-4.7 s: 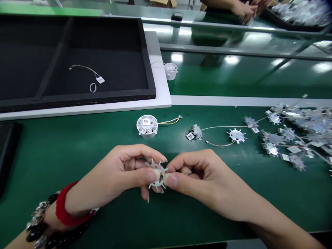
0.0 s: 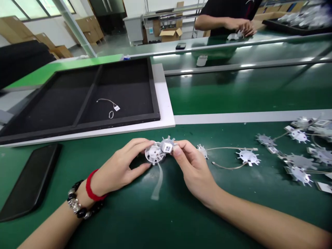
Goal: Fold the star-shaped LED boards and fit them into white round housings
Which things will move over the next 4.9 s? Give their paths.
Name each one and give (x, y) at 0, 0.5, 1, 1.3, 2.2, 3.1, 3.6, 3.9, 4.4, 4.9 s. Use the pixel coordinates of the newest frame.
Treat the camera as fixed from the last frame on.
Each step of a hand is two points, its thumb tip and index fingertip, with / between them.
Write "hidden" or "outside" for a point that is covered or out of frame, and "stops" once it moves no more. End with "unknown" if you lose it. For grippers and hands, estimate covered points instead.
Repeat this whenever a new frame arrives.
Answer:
star-shaped LED board with wire and QR tag: (167, 145) (165, 151) (162, 155) (159, 155) (152, 168) (148, 167) stops
white round housing with wire: (155, 153) (151, 169) stops
left hand: (148, 161)/(155, 144) (154, 174)/(157, 163) (152, 172)/(154, 162) (148, 175)/(153, 167) (156, 183)/(150, 153) (148, 174)/(145, 156) (147, 172)/(146, 157) (149, 175)/(145, 157) (145, 168)/(148, 162) (144, 168)/(148, 165)
right hand: (173, 146)/(168, 153) (171, 149)/(169, 160) (169, 152)/(168, 163) (168, 152)/(168, 163) (163, 163)/(162, 170) (156, 163)/(162, 171) (155, 164)/(161, 170) (156, 163)/(160, 167) (158, 161)/(158, 167) (163, 163)/(161, 168)

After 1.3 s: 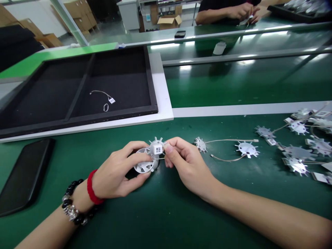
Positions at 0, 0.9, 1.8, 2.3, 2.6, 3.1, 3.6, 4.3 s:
star-shaped LED board with wire and QR tag: (157, 148) (149, 162) (145, 161) (143, 161) (143, 161) (145, 161) (145, 160) (142, 162)
left hand: (146, 168)/(151, 160) (153, 177)/(147, 146) (145, 168)/(142, 150) (144, 165)/(143, 150) (146, 169)/(142, 150) (142, 162)/(146, 156) (141, 162)/(145, 158) (148, 179)/(146, 153)
right hand: (165, 145)/(166, 157) (161, 156)/(160, 163) (153, 156)/(160, 165) (153, 158)/(159, 164) (153, 156)/(158, 161) (155, 154)/(156, 161) (160, 156)/(159, 161) (159, 160)/(157, 162)

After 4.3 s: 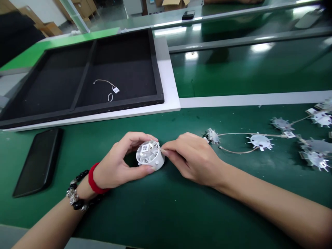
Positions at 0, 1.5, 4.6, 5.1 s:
star-shaped LED board with wire and QR tag: (148, 151) (145, 154) (127, 158) (117, 156)
white round housing with wire: (150, 156) (149, 163) (131, 165) (121, 171)
left hand: (154, 168)/(153, 142) (149, 173)/(155, 149) (126, 181)/(132, 153) (108, 183)/(121, 154)

